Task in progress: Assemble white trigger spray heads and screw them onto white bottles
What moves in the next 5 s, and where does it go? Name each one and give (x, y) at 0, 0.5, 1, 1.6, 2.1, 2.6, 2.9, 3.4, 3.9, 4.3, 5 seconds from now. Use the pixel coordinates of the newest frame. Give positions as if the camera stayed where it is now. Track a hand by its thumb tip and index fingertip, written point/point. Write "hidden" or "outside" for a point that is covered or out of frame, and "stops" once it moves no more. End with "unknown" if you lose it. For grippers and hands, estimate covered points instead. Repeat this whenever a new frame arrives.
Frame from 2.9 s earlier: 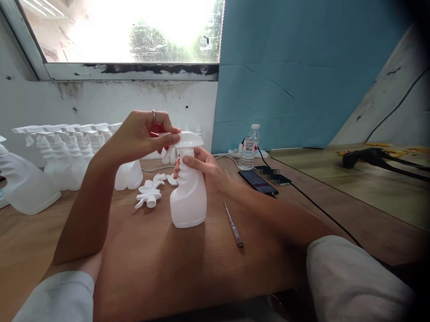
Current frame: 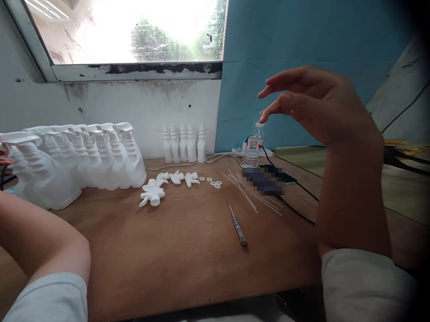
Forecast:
white trigger spray head: (191, 179) (191, 179) (191, 179) (206, 190) (203, 210) (206, 213) stops
thin translucent dip tube: hidden hidden hidden hidden hidden hidden hidden hidden hidden (247, 194) (234, 159)
small white ring gasket: (213, 183) (213, 183) (211, 181) (210, 180) (202, 180) (200, 204) hidden hidden hidden hidden hidden
right hand: (271, 101)/(269, 86) (254, 115)/(248, 109) unknown

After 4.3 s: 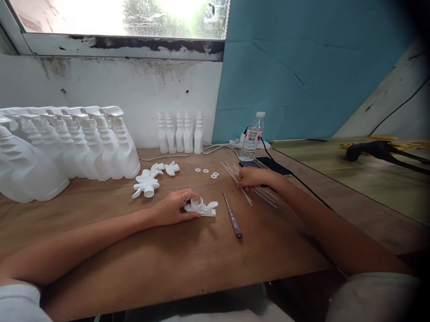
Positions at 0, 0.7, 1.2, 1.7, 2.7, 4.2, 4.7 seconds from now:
white trigger spray head: (202, 207) (202, 207) (202, 207) (202, 208) (195, 170) outside (367, 30)
white plastic bottle: (163, 134) (163, 134) (163, 134) (163, 134) (163, 134) (164, 120) (175, 131)
thin translucent dip tube: (243, 186) (234, 149) (231, 151) (229, 156) (247, 147) (290, 41) (248, 79)
left hand: (199, 216)/(198, 204) (199, 215)/(198, 196) (199, 216)/(201, 197) (200, 216)/(202, 199) (198, 176)/(200, 145) (155, 133)/(157, 117) (161, 141)/(172, 123)
right hand: (237, 190)/(246, 190) (215, 173)/(214, 173) (210, 178)/(207, 181) (199, 193)/(201, 197) (206, 170)/(192, 163) outside/(401, 2) (316, 45)/(306, 51)

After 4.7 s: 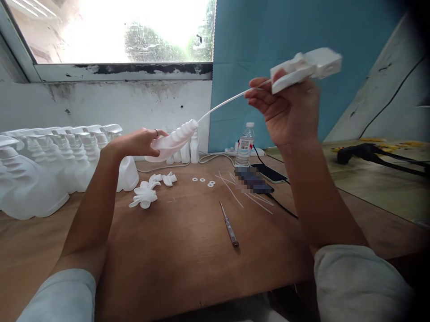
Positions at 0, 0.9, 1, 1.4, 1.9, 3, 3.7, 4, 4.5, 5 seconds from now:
white trigger spray head: (306, 69) (193, 141) (191, 141) (185, 137) (187, 139) stops
white plastic bottle: (169, 145) (187, 190) (187, 190) (187, 189) (187, 190) (187, 191) stops
left hand: (157, 154)/(168, 137) (183, 132)/(186, 115) (194, 143)/(198, 120) (175, 141)/(189, 129) (186, 136)/(194, 132) (188, 136)/(187, 139) stops
right hand: (275, 77)/(270, 80) (182, 149)/(189, 144) (180, 151)/(187, 145) (186, 151)/(181, 150) (188, 153)/(182, 151) (187, 151)/(183, 150) (186, 153)/(187, 153) (184, 152)/(186, 151) (189, 153)/(182, 156) (185, 153)/(181, 156)

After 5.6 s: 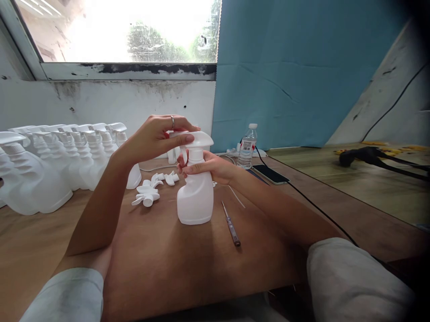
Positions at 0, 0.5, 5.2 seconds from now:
white trigger spray head: (194, 140) (193, 140) (26, 140)
white plastic bottle: (195, 194) (194, 194) (58, 180)
left hand: (194, 136)/(197, 136) (177, 133)/(189, 127) (175, 179)/(178, 174)

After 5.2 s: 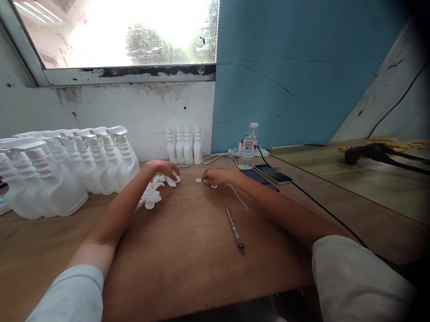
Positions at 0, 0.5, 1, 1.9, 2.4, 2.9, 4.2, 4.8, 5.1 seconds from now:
white trigger spray head: (173, 181) (189, 183) (194, 203) stops
thin translucent dip tube: hidden hidden hidden hidden hidden (241, 186) (225, 159) (220, 163) (217, 160)
small white ring gasket: hidden (201, 173) (198, 193) (196, 199) hidden hidden hidden hidden hidden
left hand: (176, 181)/(179, 176) (189, 185)/(193, 178) (196, 208)/(194, 195) (197, 211)/(197, 206) (194, 208)/(192, 205) (197, 211)/(195, 197) (197, 210)/(199, 202) stops

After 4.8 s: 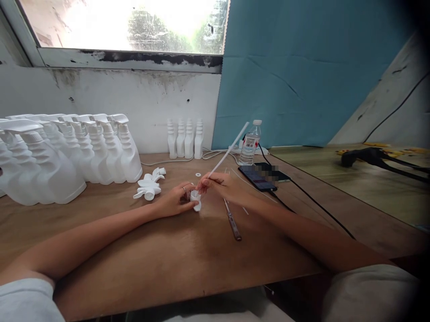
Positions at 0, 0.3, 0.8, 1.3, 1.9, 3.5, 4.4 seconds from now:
white trigger spray head: (196, 199) (196, 199) (195, 199) (196, 201) (193, 198) (295, 75) (308, 44)
white plastic bottle: (171, 140) (171, 140) (171, 140) (171, 140) (172, 140) (183, 175) (187, 176)
thin translucent dip tube: (224, 157) (221, 154) (200, 151) (198, 158) (190, 164) (238, 109) (236, 111)
left hand: (197, 203)/(200, 195) (197, 204)/(200, 195) (197, 204)/(199, 197) (195, 196)/(198, 191) (175, 148)/(174, 144) (181, 185)/(175, 170) (182, 191)/(179, 172)
right hand: (203, 180)/(200, 189) (202, 181)/(200, 189) (192, 188)/(197, 193) (194, 192)/(195, 197) (193, 204)/(193, 200) (279, 89)/(269, 87) (288, 66)/(265, 81)

